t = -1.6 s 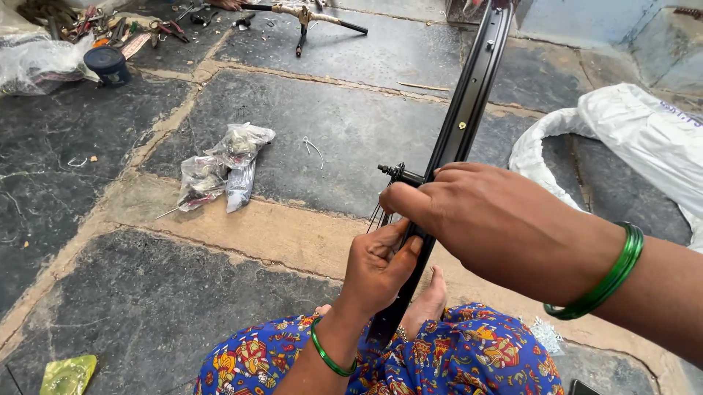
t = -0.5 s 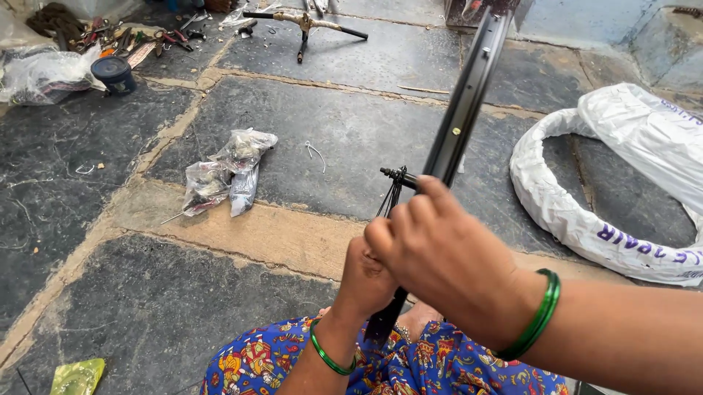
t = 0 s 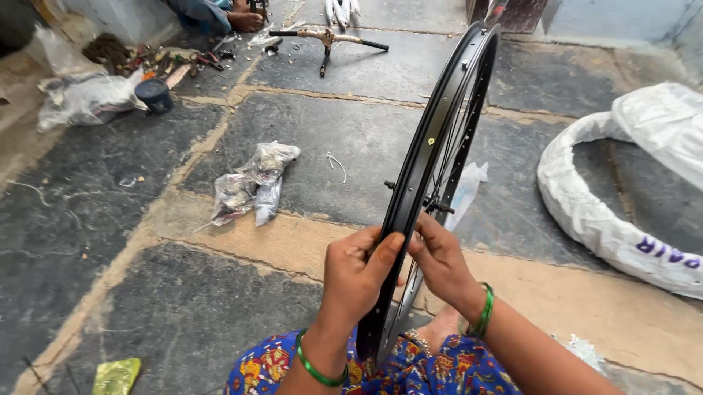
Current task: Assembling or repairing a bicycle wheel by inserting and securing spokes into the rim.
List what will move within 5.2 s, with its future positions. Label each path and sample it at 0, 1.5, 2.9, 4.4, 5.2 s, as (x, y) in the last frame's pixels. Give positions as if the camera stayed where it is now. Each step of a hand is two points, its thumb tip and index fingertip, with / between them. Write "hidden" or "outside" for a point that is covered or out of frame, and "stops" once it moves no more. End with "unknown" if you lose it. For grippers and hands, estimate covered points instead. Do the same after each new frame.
black spoked bicycle wheel: (428, 192) (460, 182) (471, 186) (495, 180) (488, 180)
left hand: (399, 239)/(407, 236) (397, 236)/(403, 221) (415, 240)/(415, 224) (406, 235)/(411, 222) (396, 233)/(402, 219)
right hand: (412, 234)/(401, 228) (418, 227)/(394, 220) (415, 232)/(433, 236) (428, 235)/(444, 201) (417, 238)/(423, 208)

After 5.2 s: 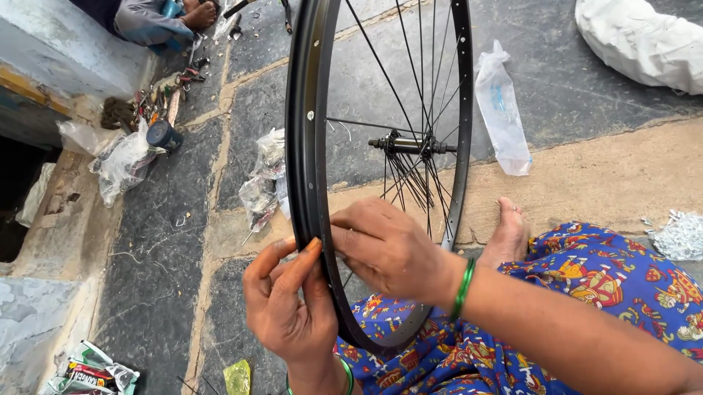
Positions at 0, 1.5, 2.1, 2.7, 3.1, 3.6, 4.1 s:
black spoked bicycle wheel: (395, 146) (337, 208) (354, 187) (375, 162) (349, 213) (333, 232) (310, 254)
left hand: (316, 259)/(310, 245) (339, 315)/(351, 280) (347, 311)/(357, 292) (334, 325)/(343, 295) (355, 325)/(367, 293) (349, 318)/(362, 282) (352, 312)/(366, 296)
right hand: (339, 254)/(321, 228) (337, 196)/(349, 199) (619, 136)/(630, 114) (628, 234)/(632, 230) (603, 185)/(602, 175) (360, 350)/(329, 339) (320, 336)/(292, 317)

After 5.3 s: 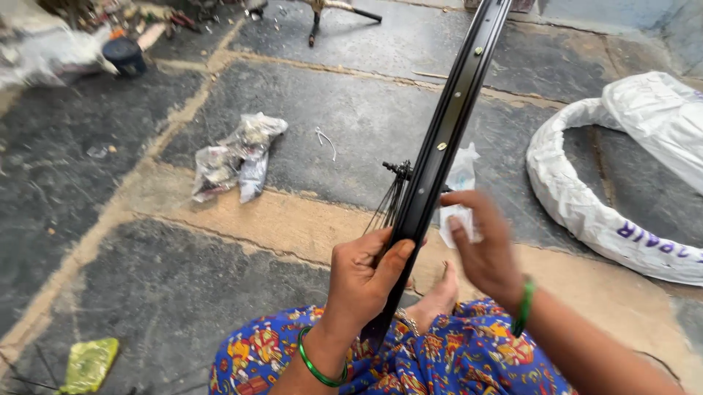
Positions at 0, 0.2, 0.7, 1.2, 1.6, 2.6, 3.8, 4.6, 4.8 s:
black spoked bicycle wheel: (431, 176) (446, 177) (456, 175) (476, 169) (479, 170) (485, 171) (493, 171) (489, 173) (485, 174)
left hand: (410, 245)/(418, 241) (403, 243)/(401, 230) (393, 248)/(394, 235) (398, 246)/(403, 234) (400, 244)/(402, 232) (395, 255)/(392, 245) (404, 253)/(400, 242) (389, 252)/(393, 241) (381, 251)/(389, 241)
right hand: (447, 221)/(443, 205) (417, 218)/(414, 223) (414, 219)/(409, 228) (428, 215)/(424, 222) (432, 215)/(430, 222) (442, 220)/(440, 224) (425, 238)/(441, 235) (425, 249)/(433, 215) (433, 244)/(430, 224)

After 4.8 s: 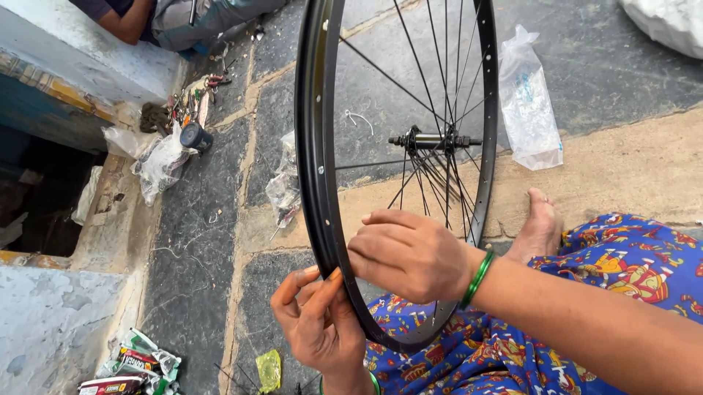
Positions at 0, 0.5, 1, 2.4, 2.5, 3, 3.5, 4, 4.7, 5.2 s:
black spoked bicycle wheel: (412, 143) (414, 138) (410, 139) (403, 145) (395, 146) (394, 143) (387, 140) (396, 134) (400, 144) (396, 137)
left hand: (337, 282)/(334, 274) (338, 279)/(335, 268) (321, 294)/(313, 270) (387, 314)/(342, 283) (387, 312)/(342, 282) (389, 309)/(339, 280) (364, 294)/(320, 269) (305, 241)/(252, 217) (342, 246)/(332, 234) (332, 239)/(317, 232)
right hand: (363, 269)/(347, 254) (361, 267)/(345, 243) (344, 265)/(345, 257) (348, 114)/(369, 93) (337, 152)/(354, 113) (328, 142)/(339, 127) (419, 246)/(416, 215) (438, 241)/(432, 217) (374, 254)/(363, 199) (394, 194)/(407, 182)

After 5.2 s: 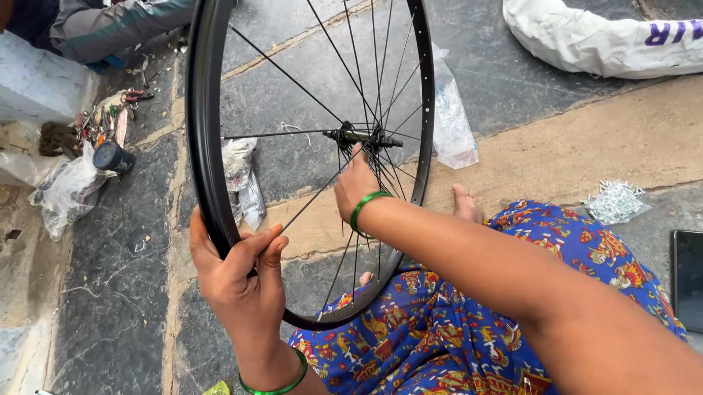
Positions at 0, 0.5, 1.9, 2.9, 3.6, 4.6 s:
black spoked bicycle wheel: (341, 137) (342, 134) (335, 140) (327, 158) (306, 177) (297, 162)
left hand: (284, 234)/(268, 227) (278, 232)/(261, 225) (274, 230)/(260, 222) (295, 256)/(306, 221) (302, 274)/(318, 234) (304, 291)/(312, 257)
right hand: (343, 197)/(354, 185) (349, 237)/(360, 231) (342, 204)/(338, 201) (327, 217)/(328, 208) (540, 131)/(542, 112) (576, 181)/(584, 179)

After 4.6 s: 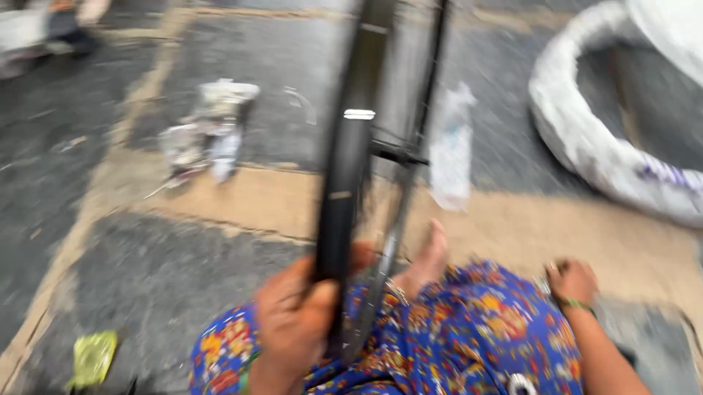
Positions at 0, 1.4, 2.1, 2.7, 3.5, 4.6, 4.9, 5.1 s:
black spoked bicycle wheel: (376, 150) (377, 121) (375, 147) (370, 186) (369, 192) (415, 165) (413, 161) (419, 158)
left hand: (327, 288)/(345, 254) (303, 308)/(315, 274) unknown
right hand: (551, 268)/(557, 269) (451, 204)/(441, 198) (452, 181)/(454, 179) (381, 294)/(335, 286) (331, 298)/(304, 262) (393, 221)/(374, 213) stops

